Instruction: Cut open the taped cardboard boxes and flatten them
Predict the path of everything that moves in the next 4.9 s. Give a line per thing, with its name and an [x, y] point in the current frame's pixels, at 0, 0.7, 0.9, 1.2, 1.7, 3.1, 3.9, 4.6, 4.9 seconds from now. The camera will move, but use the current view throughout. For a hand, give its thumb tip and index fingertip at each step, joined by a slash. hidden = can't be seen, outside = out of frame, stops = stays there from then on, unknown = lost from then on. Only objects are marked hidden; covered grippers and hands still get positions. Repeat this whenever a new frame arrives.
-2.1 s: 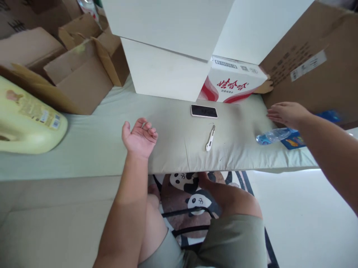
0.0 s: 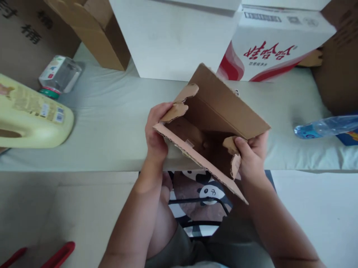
small taped brown cardboard box: [210, 130] [208, 141] [207, 140] [206, 141] [207, 141] [188, 109] [210, 107] [209, 130] [200, 139]
left hand: [157, 110]/[173, 107] [172, 115]/[180, 117] [179, 115]/[178, 116] [177, 114]/[177, 108] [177, 122]/[182, 111] [165, 114]/[169, 119] [186, 122]/[190, 143] [187, 130]/[182, 138] [170, 117]/[167, 105]
right hand: [235, 138]/[254, 116] [239, 157]/[241, 137] [245, 159]/[237, 144] [244, 155]/[238, 147] [247, 154]/[242, 144] unknown

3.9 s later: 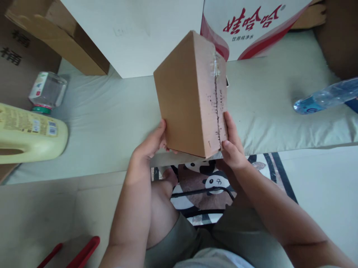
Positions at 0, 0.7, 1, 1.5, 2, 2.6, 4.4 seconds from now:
small taped brown cardboard box: [191, 97] [194, 121] [184, 132] [186, 133] [188, 135] [194, 141] [198, 150]
white utility knife: [220, 108] [220, 108] [220, 108] [220, 108] [219, 114] [230, 104] [214, 136]
left hand: [164, 117]/[177, 138] [171, 125]/[169, 134] [139, 115]/[143, 103] [157, 118]/[145, 103] [158, 123]/[148, 106] [166, 125]/[158, 108] [174, 127]/[166, 108]
right hand: [224, 142]/[222, 115] [226, 145]/[216, 130] [214, 157]/[206, 143] [216, 153]/[205, 140] [212, 130]/[212, 120] [227, 108]/[229, 98] [196, 135]/[188, 119]

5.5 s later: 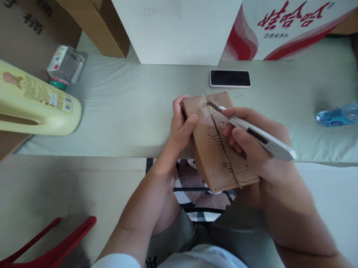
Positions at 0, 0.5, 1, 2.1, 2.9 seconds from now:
small taped brown cardboard box: [217, 144] [218, 144] [218, 143] [221, 143] [190, 132]
white utility knife: [255, 132] [260, 136] [262, 140] hidden [251, 97]
left hand: [197, 118]/[188, 98] [196, 117]/[188, 98] [196, 116]/[188, 98] [198, 117]/[189, 99] [155, 101]/[156, 94]
right hand: [229, 128]/[220, 117] [230, 132]/[223, 123] [233, 135]/[223, 127] unknown

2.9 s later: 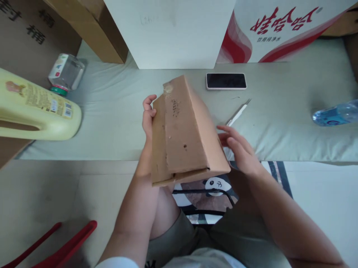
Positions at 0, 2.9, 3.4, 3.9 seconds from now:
small taped brown cardboard box: [187, 134] [194, 126] [195, 125] [210, 140]
right hand: [224, 137]/[216, 126] [248, 138]/[231, 135] [259, 130]/[241, 129] [253, 122]/[250, 115]

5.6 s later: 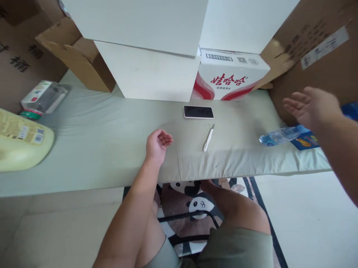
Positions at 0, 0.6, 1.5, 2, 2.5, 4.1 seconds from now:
small taped brown cardboard box: [85, 60] [85, 60] [91, 81] [154, 169] [179, 146] [192, 133]
left hand: [161, 131]/[163, 135] [123, 140]/[126, 146] [80, 145]/[82, 151] [89, 137]/[97, 140] [122, 138]/[150, 135] [166, 139]/[165, 148]
right hand: [298, 90]/[301, 90] [201, 102]/[202, 98] [100, 96]/[93, 88] [190, 173]/[193, 180] [208, 161]/[224, 147] [208, 172]/[207, 148]

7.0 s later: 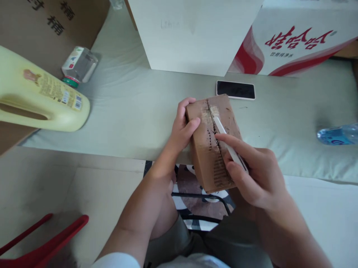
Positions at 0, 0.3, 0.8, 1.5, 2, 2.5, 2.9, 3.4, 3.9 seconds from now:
white utility knife: [228, 143] [226, 146] [223, 142] [226, 143] [222, 144] [227, 148] [231, 149] [256, 157] [268, 125]
left hand: [199, 119]/[194, 101] [200, 119]/[194, 101] [199, 120]/[194, 101] [198, 119]/[193, 102] [199, 120]/[193, 101] [199, 120]/[191, 101] [199, 119]/[192, 101] [198, 120]/[192, 101] [191, 120]/[184, 101]
right hand: [227, 162]/[212, 139] [224, 163]/[211, 142] [219, 155]/[212, 137] [218, 160]/[214, 139] [220, 157]/[212, 136] [224, 159]/[213, 143] [231, 161]/[217, 149] [263, 173]/[236, 158] [253, 130]/[262, 119]

